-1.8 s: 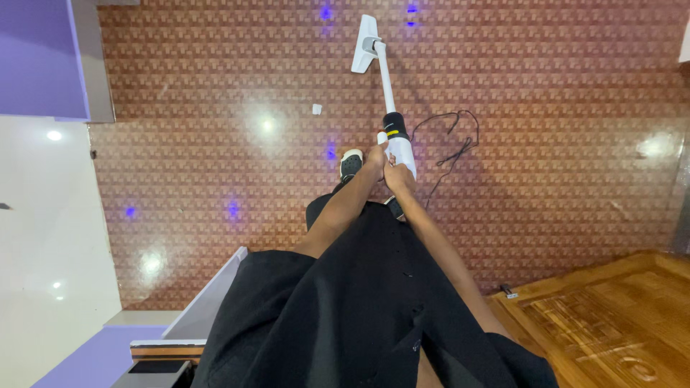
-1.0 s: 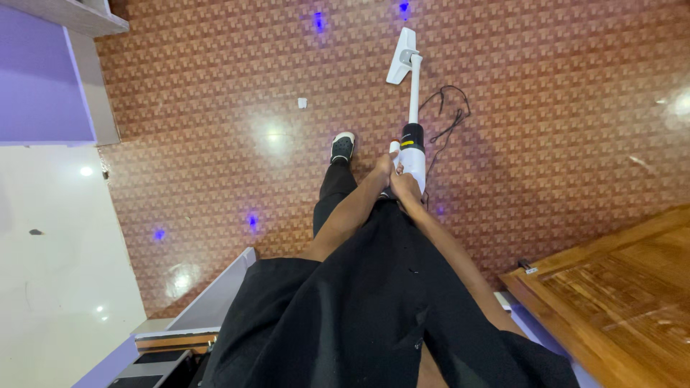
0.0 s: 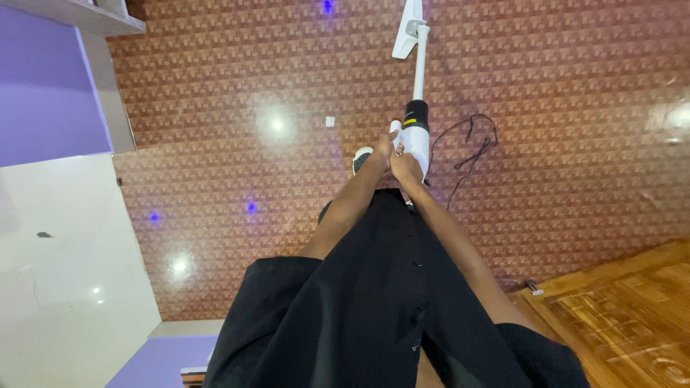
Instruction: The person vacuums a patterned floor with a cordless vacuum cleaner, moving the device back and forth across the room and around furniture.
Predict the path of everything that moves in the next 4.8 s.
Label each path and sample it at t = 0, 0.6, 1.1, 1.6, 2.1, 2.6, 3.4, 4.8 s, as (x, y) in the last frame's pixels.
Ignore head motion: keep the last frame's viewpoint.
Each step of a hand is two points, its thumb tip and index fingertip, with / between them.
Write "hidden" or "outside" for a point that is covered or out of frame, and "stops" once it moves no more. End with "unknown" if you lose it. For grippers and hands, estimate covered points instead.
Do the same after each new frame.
white and black stick vacuum cleaner: (416, 110) (385, 116) (423, 159) (457, 196) (426, 172) (382, 129) (410, 185) (376, 205)
left hand: (401, 125)/(403, 134) (377, 133)/(384, 142) (417, 174)/(421, 184) (449, 209)/(449, 216) (417, 186)/(420, 194) (372, 147)/(375, 158) (405, 197)/(407, 204) (362, 220)/(362, 227)
right hand: (391, 144)/(401, 164) (370, 155)/(388, 169) (410, 192)/(421, 206) (437, 224)/(440, 238) (408, 205)/(416, 216) (367, 169)/(381, 182) (398, 219)/(404, 229) (353, 235)/(359, 247)

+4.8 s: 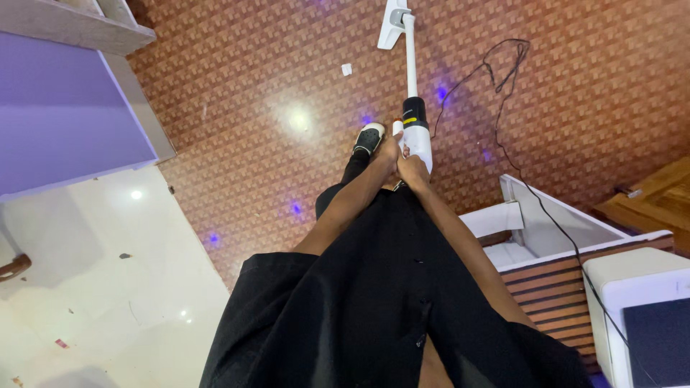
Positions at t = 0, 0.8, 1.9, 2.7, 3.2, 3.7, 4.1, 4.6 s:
white and black stick vacuum cleaner: (414, 108) (388, 93) (395, 135) (366, 109) (387, 118) (432, 129) (418, 88) outside
left hand: (403, 129)/(405, 138) (383, 110)/(387, 122) (390, 154)/(397, 162) (374, 123)/(386, 134) (386, 131)/(392, 143) (430, 139)/(433, 150) (429, 102)/(429, 114) (404, 4)/(402, 23)
right hand: (397, 149)/(407, 166) (379, 133)/(393, 149) (395, 176)/(409, 186) (377, 144)/(394, 159) (381, 154)/(393, 176) (421, 160)/(418, 183) (424, 117)/(416, 139) (398, 28)/(377, 58)

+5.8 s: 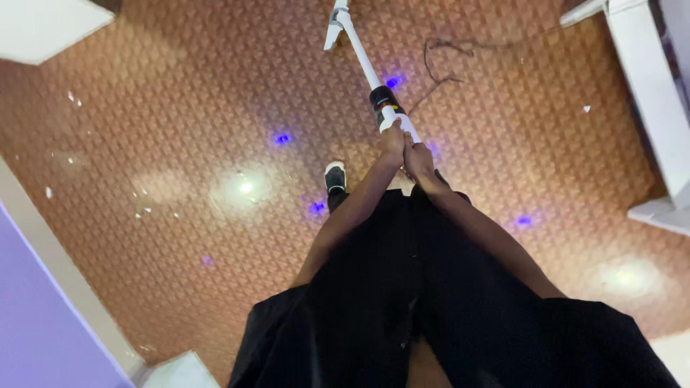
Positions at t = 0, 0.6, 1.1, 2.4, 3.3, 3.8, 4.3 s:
white and black stick vacuum cleaner: (383, 98) (401, 175) (382, 247) (377, 134) (369, 190) (381, 164) (404, 84)
left hand: (401, 117)/(404, 128) (396, 204)/(391, 215) (374, 266)/(362, 275) (372, 145)/(364, 158) (370, 202)/(362, 212) (378, 173)/(367, 186) (398, 93)/(391, 108)
right hand: (408, 134)/(408, 159) (390, 223)/(369, 234) (363, 277)/(352, 267) (359, 159)/(338, 170) (354, 214)/(334, 220) (362, 183)/(342, 192) (380, 106)/(367, 126)

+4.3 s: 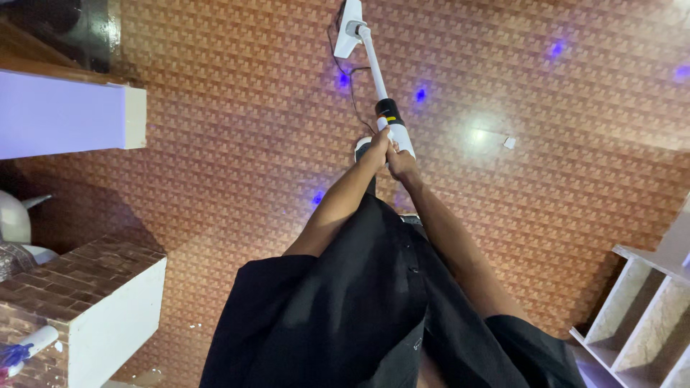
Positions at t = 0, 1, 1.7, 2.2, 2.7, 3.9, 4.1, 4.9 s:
white and black stick vacuum cleaner: (387, 109) (461, 171) (459, 101) (421, 27) (442, 36) (494, 61) (480, 26) (500, 27)
left hand: (391, 119)/(397, 133) (468, 181)/(467, 193) (457, 107)/(457, 124) (416, 36)/(421, 53) (434, 46)/(437, 64) (482, 69)/(481, 86) (470, 33)/(470, 53) (490, 32)/(488, 50)
right hand: (388, 141)/(392, 161) (462, 202)/(452, 216) (445, 132)/(440, 158) (410, 67)/(420, 87) (424, 93)/(422, 76) (465, 93)/(463, 121) (451, 64)/(451, 95) (466, 77)/(467, 61)

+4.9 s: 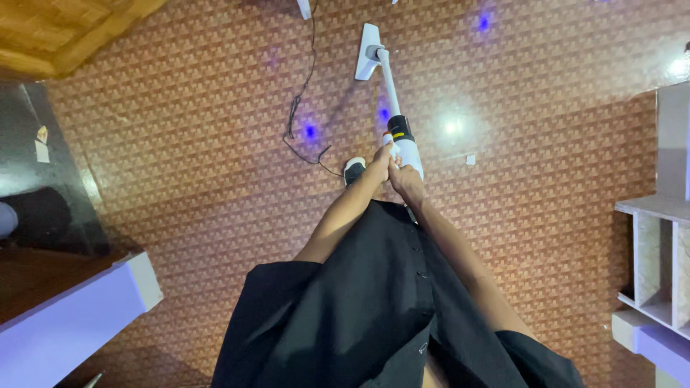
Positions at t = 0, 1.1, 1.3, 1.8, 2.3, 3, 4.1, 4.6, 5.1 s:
white and black stick vacuum cleaner: (399, 125) (444, 124) (421, 92) (378, 58) (418, 92) (441, 132) (380, 54) (447, 104) (464, 114)
left hand: (392, 134)/(398, 147) (435, 131)/(437, 145) (411, 101)/(413, 115) (370, 69)/(375, 83) (412, 98)/(416, 113) (441, 133)/(444, 151) (375, 65)/(383, 79) (441, 111)/(444, 128) (458, 118)/(458, 131)
right hand: (392, 170)/(387, 156) (423, 154)/(428, 174) (402, 126)/(405, 150) (364, 97)/(370, 103) (406, 121)/(415, 143) (426, 159)/(430, 179) (379, 108)/(372, 94) (431, 135)/(436, 157) (442, 140)/(440, 164)

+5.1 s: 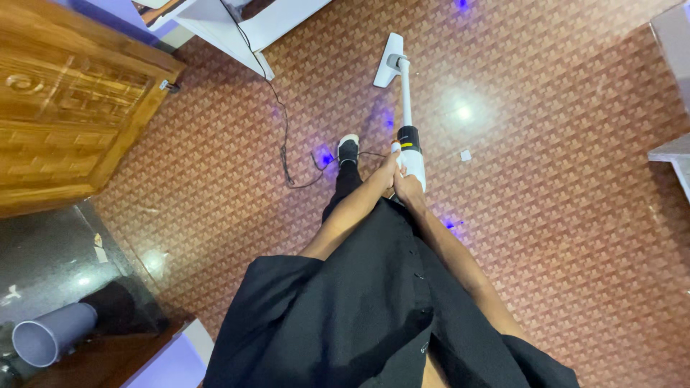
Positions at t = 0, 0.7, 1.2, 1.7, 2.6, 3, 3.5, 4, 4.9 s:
white and black stick vacuum cleaner: (408, 135) (343, 73) (322, 66) (377, 104) (352, 78) (312, 62) (316, 65) (370, 88) (311, 64)
left hand: (401, 142)/(406, 153) (336, 84)/(345, 97) (318, 77)/(327, 90) (371, 113)/(376, 128) (347, 87)/(356, 98) (309, 74)/(321, 83) (315, 73)/(328, 84) (367, 86)/(378, 102) (304, 70)/(320, 73)
right hand: (395, 165)/(406, 184) (335, 111)/(355, 131) (314, 103)/(325, 109) (365, 136)/(376, 158) (350, 117)/(367, 135) (318, 101)/(340, 114) (326, 101)/(349, 114) (378, 121)/(397, 135) (330, 108)/(337, 106)

